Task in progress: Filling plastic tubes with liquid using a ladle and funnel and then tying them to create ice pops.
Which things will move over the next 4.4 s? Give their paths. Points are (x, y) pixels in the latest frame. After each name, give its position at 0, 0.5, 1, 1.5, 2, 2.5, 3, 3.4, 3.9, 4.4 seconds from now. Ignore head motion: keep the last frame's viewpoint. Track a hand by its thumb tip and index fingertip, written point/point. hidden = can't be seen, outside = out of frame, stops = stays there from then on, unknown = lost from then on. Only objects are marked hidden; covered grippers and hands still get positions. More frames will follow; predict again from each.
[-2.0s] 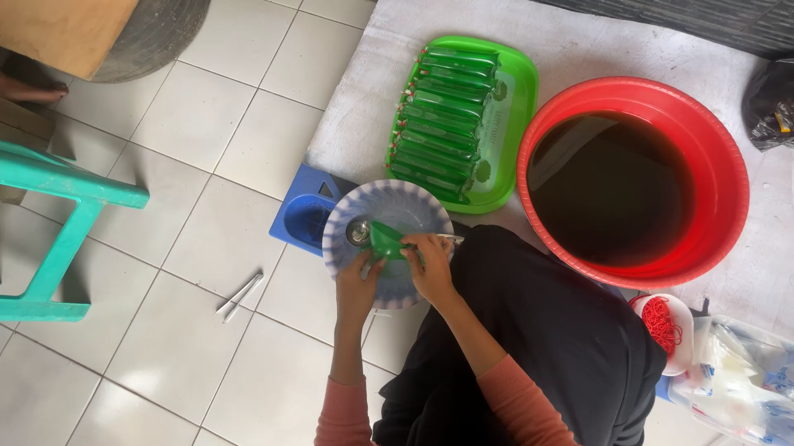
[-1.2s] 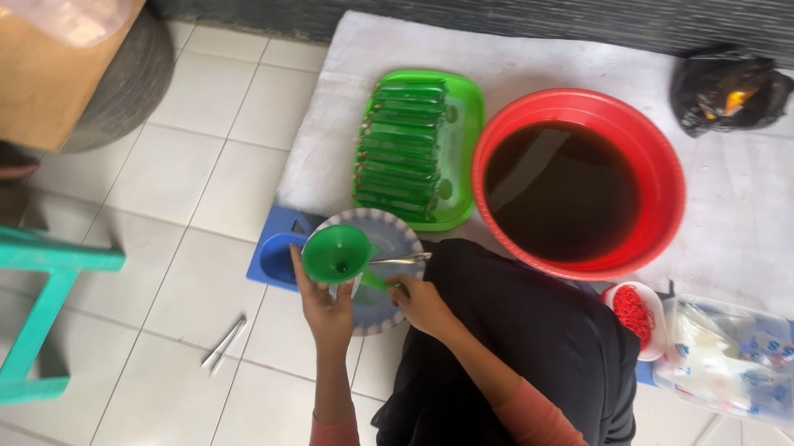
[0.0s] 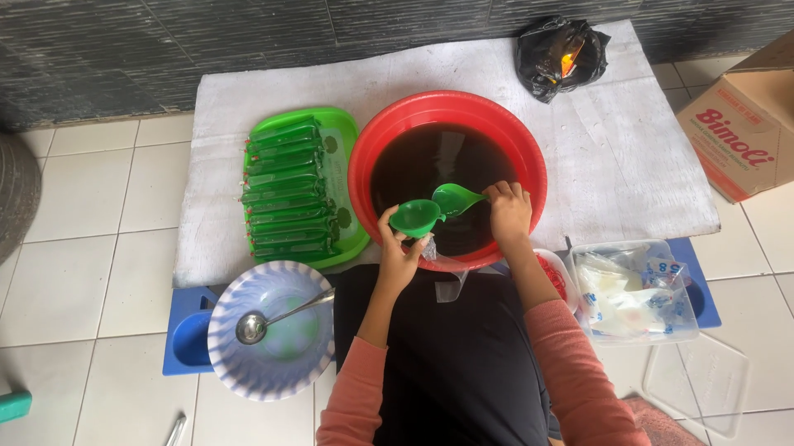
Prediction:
green plastic funnel: (414, 218) (420, 220) (426, 226) (433, 239) (438, 246) (441, 261) (453, 261) (443, 259) (424, 238) (406, 228)
green plastic ladle: (464, 198) (462, 206) (459, 209) (465, 201) (463, 216) (464, 248) (490, 263) (520, 217) (486, 186) (461, 203)
clear plastic ice pop tube: (447, 273) (452, 274) (458, 269) (466, 266) (470, 270) (471, 294) (445, 314) (433, 322) (417, 289) (409, 274)
left hand: (424, 238)/(395, 206) (430, 241)/(402, 207) (434, 247)/(398, 205) (437, 261)/(399, 218) (440, 263)/(403, 220) (442, 274)/(401, 230) (449, 281)/(390, 223) (438, 288)/(379, 226) (416, 264)/(368, 204) (405, 249)/(354, 192)
right hand: (489, 196)/(488, 194) (485, 206)/(484, 205) (481, 208)/(481, 207) (496, 204)/(496, 202) (499, 213)/(499, 212) (504, 236)/(498, 234) (543, 257)/(547, 264) (568, 224)/(567, 227) (513, 196)/(512, 195) (485, 205)/(485, 203)

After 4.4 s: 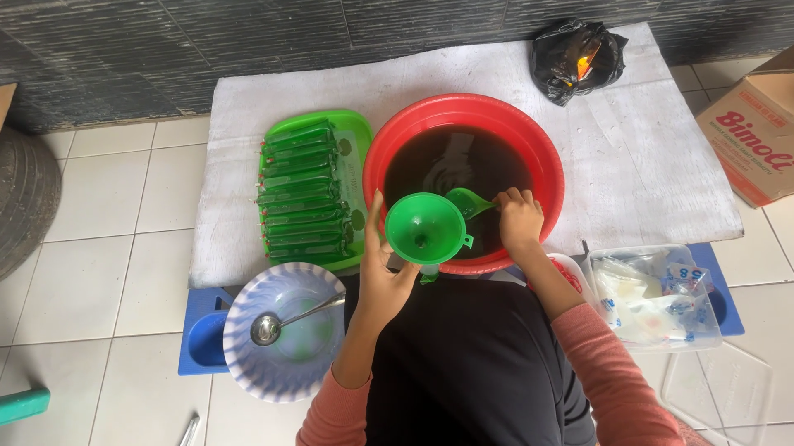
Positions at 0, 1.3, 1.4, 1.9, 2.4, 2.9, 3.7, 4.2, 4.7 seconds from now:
green plastic funnel: (426, 228) (444, 234) (444, 234) (440, 234) (442, 227) (438, 226) (439, 231) stops
green plastic ladle: (475, 204) (481, 185) (479, 189) (473, 203) (489, 211) (508, 140) (485, 215) (484, 197) (489, 177)
clear plastic ice pop tube: (429, 274) (446, 269) (446, 270) (437, 270) (432, 274) (432, 276) (436, 279) (432, 283) (431, 285)
left hand: (425, 249)/(374, 192) (443, 259)/(399, 208) (445, 259)/(397, 207) (441, 248)/(385, 189) (441, 246)/(381, 185) (437, 247)/(372, 181) (439, 251)/(382, 186) (436, 254)/(379, 191) (436, 256)/(378, 193)
right hand: (499, 206)/(500, 204) (521, 184)/(521, 180) (518, 188)/(519, 185) (522, 192)/(522, 189) (544, 189)/(545, 201) (544, 152)/(544, 153) (496, 217)/(496, 213) (508, 196)/(506, 192) (520, 173)/(518, 166)

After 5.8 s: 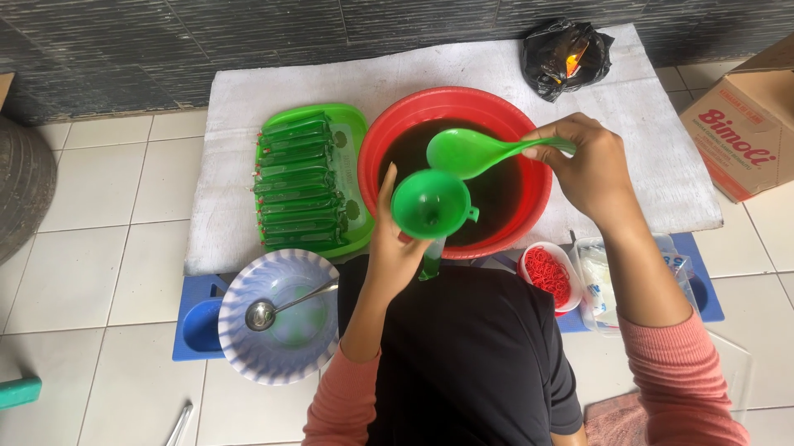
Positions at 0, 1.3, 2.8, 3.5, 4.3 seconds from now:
green plastic funnel: (431, 204) (441, 194) (425, 181) (446, 195) (444, 215)
green plastic ladle: (486, 151) (478, 162) (477, 184) (504, 132) (514, 145)
clear plastic ice pop tube: (432, 259) (436, 233) (428, 235) (435, 243) (455, 278)
left hand: (442, 227)/(385, 164) (439, 205)/(397, 146) (431, 205)/(394, 155) (445, 221)/(401, 160) (453, 236)/(398, 168)
right hand: (524, 148)/(525, 142) (531, 145)/(530, 144) (497, 188)/(498, 184) (550, 131)/(550, 128) (601, 141)/(589, 150)

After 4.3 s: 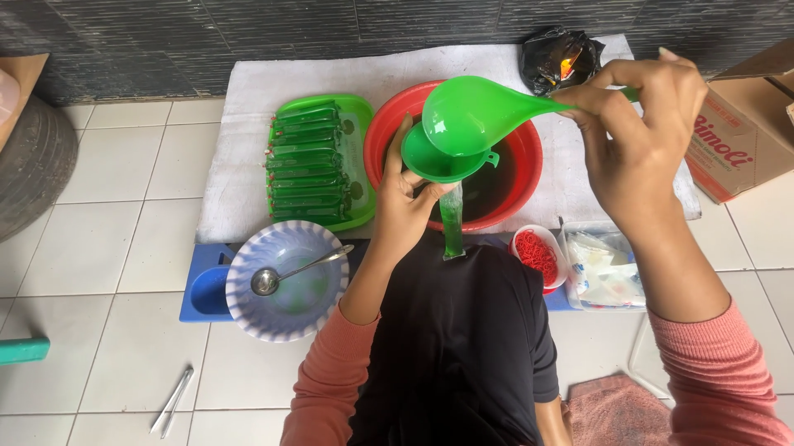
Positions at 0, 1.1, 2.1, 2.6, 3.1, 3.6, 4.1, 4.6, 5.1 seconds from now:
green plastic funnel: (444, 159) (432, 129) (263, 267) (299, 261) (292, 284) (285, 304) stops
green plastic ladle: (507, 109) (493, 171) (374, 245) (310, 286) stops
clear plastic ice pop tube: (452, 222) (430, 184) (320, 261) (278, 290) (322, 248) (421, 208) (426, 208) (418, 199) (441, 235)
left hand: (451, 184)/(406, 121) (438, 151)/(396, 99) (261, 276)/(212, 249) (276, 287)/(221, 272) (314, 244)/(274, 223) (435, 184)/(416, 164) (445, 187)/(432, 159) (427, 181)/(408, 160) (467, 199)/(445, 191)
right hand: (573, 84)/(564, 90) (503, 197)/(509, 183) (281, 271)/(261, 251) (303, 266)/(303, 261) (322, 263)/(314, 239) (409, 210)/(421, 194) (408, 207)/(420, 193) (430, 195)/(428, 171) (463, 203)/(441, 201)

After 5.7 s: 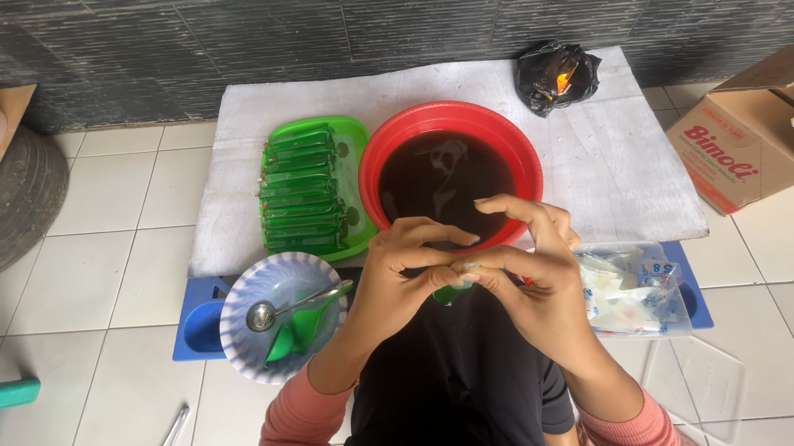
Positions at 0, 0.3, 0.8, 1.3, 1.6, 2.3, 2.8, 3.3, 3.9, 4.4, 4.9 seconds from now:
clear plastic ice pop tube: (453, 289) (468, 309) (475, 304) (487, 330) (464, 304) (476, 334) (511, 290) (519, 286) (527, 304) (512, 305) (452, 338)
red rubber band: hidden hidden hidden hidden hidden hidden hidden hidden (551, 278) (523, 278) (469, 291)
left hand: (463, 268)/(473, 263) (486, 294)/(478, 298) (495, 280)/(484, 289) (495, 291)/(479, 304) (469, 274)/(465, 292) (494, 280)/(489, 297) (526, 270)/(517, 281) (534, 269)/(528, 278) (544, 279)/(537, 286) (524, 287)/(525, 286) (460, 289)/(469, 299)
right hand: (469, 264)/(458, 268) (466, 275)/(455, 279) (518, 314)/(499, 265) (480, 314)/(474, 331) (455, 335)/(459, 302) (466, 324)/(463, 351) (536, 270)/(534, 268) (527, 270)/(531, 270) (553, 272)/(551, 273) (539, 276)/(531, 278) (485, 292)/(478, 297)

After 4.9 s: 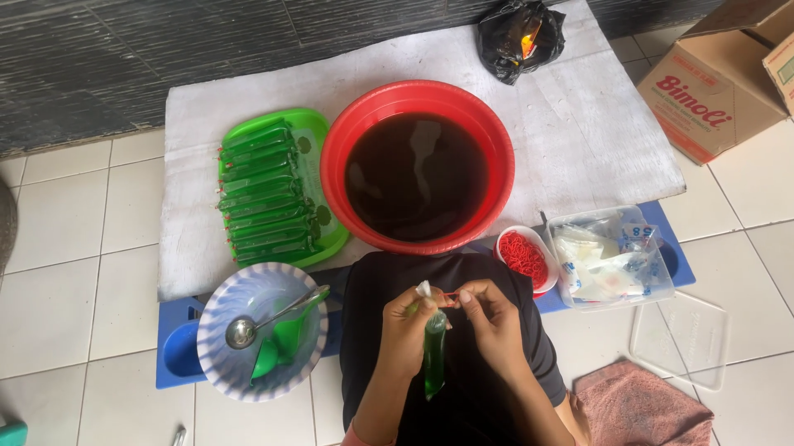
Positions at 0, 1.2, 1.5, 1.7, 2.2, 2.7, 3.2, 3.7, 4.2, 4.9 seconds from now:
clear plastic ice pop tube: (434, 349) (493, 349) (433, 355) (444, 315) (436, 314) (455, 370) (476, 336) (437, 280) (453, 295) (468, 316)
red rubber band: (448, 295) (449, 339) (462, 318) (478, 307) (480, 302) (469, 316) (457, 332) hidden hidden (479, 339)
left hand: (437, 297)/(448, 304) (449, 290)/(458, 305) (436, 294)/(444, 306) (442, 293)/(449, 300) (440, 295)/(440, 313) (440, 296)/(446, 314) (460, 305)/(454, 323) (458, 311)/(453, 327) (460, 319)/(481, 327) (427, 322)/(439, 332)
right hand: (464, 294)/(458, 298) (452, 367)/(458, 382) (489, 316)/(498, 331) (546, 315)/(540, 325) (533, 287)/(533, 317) (456, 335)/(459, 342) (461, 376)/(457, 388) (486, 359)/(452, 335) (449, 372)/(443, 359) (535, 336)/(523, 369)

